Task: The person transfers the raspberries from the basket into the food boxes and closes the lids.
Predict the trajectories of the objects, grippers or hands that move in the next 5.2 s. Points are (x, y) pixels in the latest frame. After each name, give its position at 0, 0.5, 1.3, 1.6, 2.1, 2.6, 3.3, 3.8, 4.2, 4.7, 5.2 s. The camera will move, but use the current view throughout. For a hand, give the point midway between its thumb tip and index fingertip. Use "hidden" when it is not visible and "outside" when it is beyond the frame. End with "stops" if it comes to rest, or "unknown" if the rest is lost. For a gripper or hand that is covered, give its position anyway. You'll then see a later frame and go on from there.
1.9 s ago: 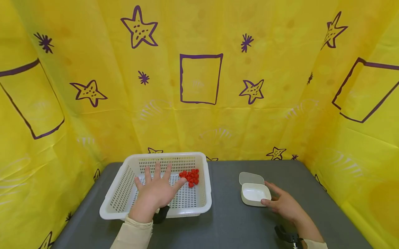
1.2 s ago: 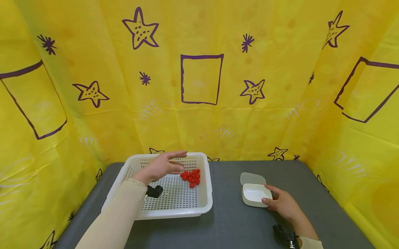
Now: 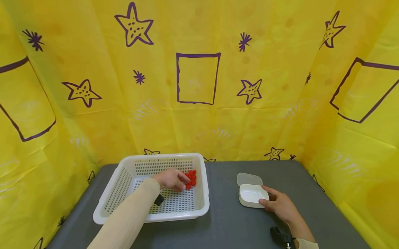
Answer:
red raspberry: (188, 187) (190, 189) (190, 194) (188, 194) (193, 177) (217, 162) (250, 181) (249, 190) (248, 191) (248, 201) (248, 201)
left hand: (185, 188) (187, 191) (190, 195) (189, 195) (190, 179) (215, 163) (250, 183) (248, 191) (247, 192) (252, 187) (223, 141)

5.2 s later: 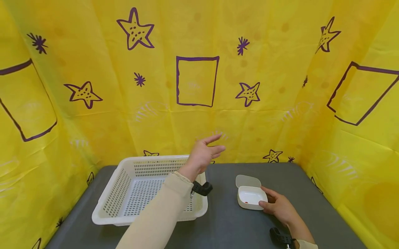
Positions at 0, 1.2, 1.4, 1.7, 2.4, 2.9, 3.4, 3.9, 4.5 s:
red raspberry: (177, 177) (177, 177) (177, 177) (177, 178) (175, 180) (172, 180) (180, 160) (203, 150) (246, 173)
left hand: (221, 142) (175, 175) (176, 177) (176, 180) (174, 184) (170, 183) (178, 162) (202, 150) (246, 176)

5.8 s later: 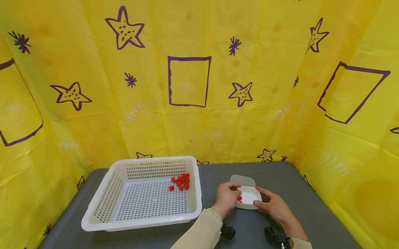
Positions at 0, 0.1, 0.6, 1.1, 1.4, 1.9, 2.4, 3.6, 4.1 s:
red raspberry: (171, 188) (171, 188) (171, 188) (171, 188) (171, 188) (171, 188) (171, 188) (172, 188) (174, 179)
left hand: (240, 191) (240, 191) (241, 191) (244, 155) (216, 129) (179, 144) (174, 174) (171, 189) (170, 181)

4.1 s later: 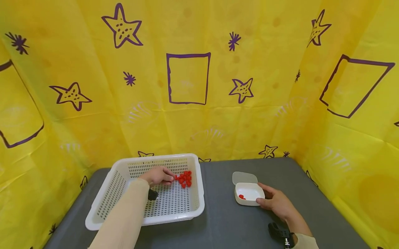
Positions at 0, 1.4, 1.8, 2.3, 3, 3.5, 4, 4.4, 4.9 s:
red raspberry: (175, 178) (244, 183) (248, 194) (243, 190) (244, 189) (244, 190) (250, 192) stops
left hand: (171, 180) (244, 183) (250, 196) (245, 192) (244, 191) (245, 191) (245, 190) (253, 185) (248, 156)

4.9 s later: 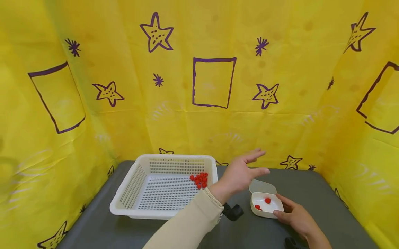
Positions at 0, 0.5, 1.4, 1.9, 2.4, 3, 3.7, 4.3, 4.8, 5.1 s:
red raspberry: (192, 178) (192, 178) (192, 178) (192, 178) (192, 178) (191, 179) (191, 176) (216, 154) (251, 169) (263, 184)
left hand: (268, 163) (226, 147) (193, 172) (189, 177) (191, 180) (188, 184) (188, 178) (214, 156) (251, 170) (263, 185)

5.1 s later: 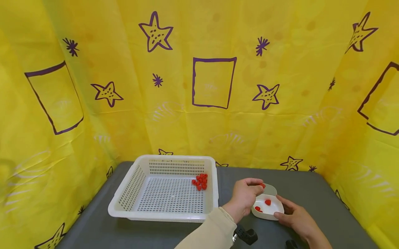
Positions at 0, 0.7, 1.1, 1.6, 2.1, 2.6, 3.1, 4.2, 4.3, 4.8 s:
red raspberry: (263, 185) (262, 197) (261, 196) (262, 201) stops
left hand: (263, 187) (262, 198) (261, 197) (257, 186) (218, 144) (194, 156) (192, 179) (192, 185) (191, 185) (189, 180)

